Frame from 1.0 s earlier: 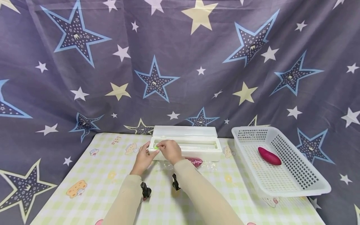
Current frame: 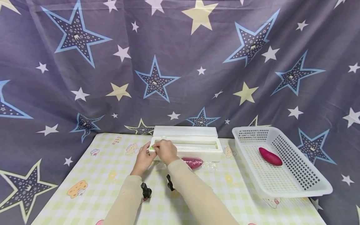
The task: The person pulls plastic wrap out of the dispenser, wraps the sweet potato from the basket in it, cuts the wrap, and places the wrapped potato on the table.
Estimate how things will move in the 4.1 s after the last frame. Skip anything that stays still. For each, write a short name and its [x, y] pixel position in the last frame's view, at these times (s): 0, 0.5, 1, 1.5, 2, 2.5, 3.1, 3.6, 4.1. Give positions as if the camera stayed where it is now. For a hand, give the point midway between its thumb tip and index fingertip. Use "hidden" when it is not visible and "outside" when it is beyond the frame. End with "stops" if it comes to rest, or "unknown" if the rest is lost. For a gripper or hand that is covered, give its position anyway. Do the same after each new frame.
left hand: [149, 145] [149, 146] [150, 145] [150, 145] [148, 147] [150, 147] [167, 155] [175, 160] [178, 162]
right hand: [150, 146] [150, 145] [155, 146] [166, 148] [176, 149] [182, 153] [188, 159] [192, 160] [192, 161]

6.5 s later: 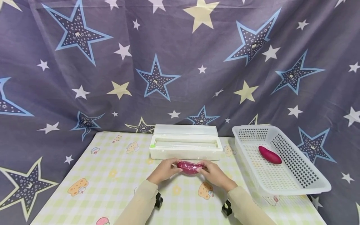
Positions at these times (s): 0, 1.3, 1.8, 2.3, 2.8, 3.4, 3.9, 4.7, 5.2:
purple sweet potato in clear plastic wrap: [190, 167] [189, 175] [190, 175] [190, 176] [191, 176] [190, 173] [192, 173] [191, 171] [192, 170]
left hand: [178, 164] [177, 172] [182, 171] [184, 176] [184, 176] [184, 172] [184, 170] [186, 170] [186, 165]
right hand: [192, 167] [194, 173] [195, 173] [195, 175] [197, 174] [188, 175] [189, 175] [190, 172] [191, 166]

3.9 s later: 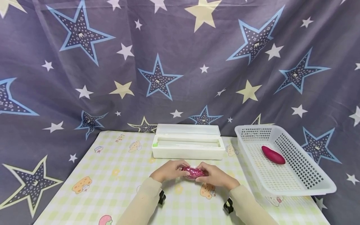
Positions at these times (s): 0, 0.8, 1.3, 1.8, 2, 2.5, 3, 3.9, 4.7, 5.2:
purple sweet potato in clear plastic wrap: [193, 173] [193, 170] [194, 169] [195, 169] [195, 171] [194, 172] [195, 172] [196, 176] [194, 180] [194, 180]
right hand: [191, 175] [192, 172] [193, 166] [193, 164] [193, 166] [193, 167] [193, 167] [193, 167] [193, 174] [195, 176]

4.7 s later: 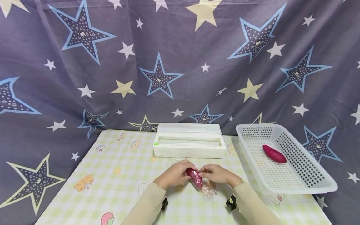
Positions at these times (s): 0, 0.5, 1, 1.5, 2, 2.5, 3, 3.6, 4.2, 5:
left hand: [188, 172] [189, 175] [190, 175] [189, 175] [190, 179] [193, 182] [194, 179] [192, 176] [192, 178] [191, 175]

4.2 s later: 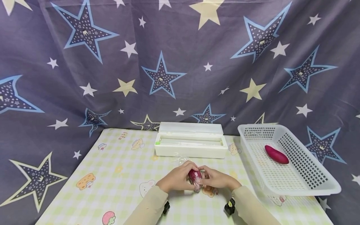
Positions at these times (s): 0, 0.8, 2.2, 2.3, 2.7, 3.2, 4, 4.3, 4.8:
left hand: [193, 178] [192, 174] [185, 170] [186, 171] [188, 166] [190, 166] [193, 172] [195, 175] [188, 167]

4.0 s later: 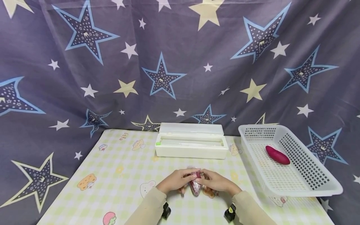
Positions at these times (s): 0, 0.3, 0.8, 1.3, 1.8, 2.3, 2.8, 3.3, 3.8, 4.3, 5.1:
purple sweet potato in clear plastic wrap: [195, 182] [195, 183] [194, 181] [195, 182] [194, 182] [194, 181] [196, 178] [195, 170] [192, 166] [191, 166] [183, 164]
left hand: [193, 172] [196, 176] [188, 168] [187, 170] [186, 171] [186, 169] [187, 172] [186, 162] [182, 159] [184, 161] [174, 158]
right hand: [191, 176] [191, 176] [192, 170] [191, 175] [193, 179] [195, 178] [195, 173] [196, 162] [191, 165] [191, 165] [184, 163]

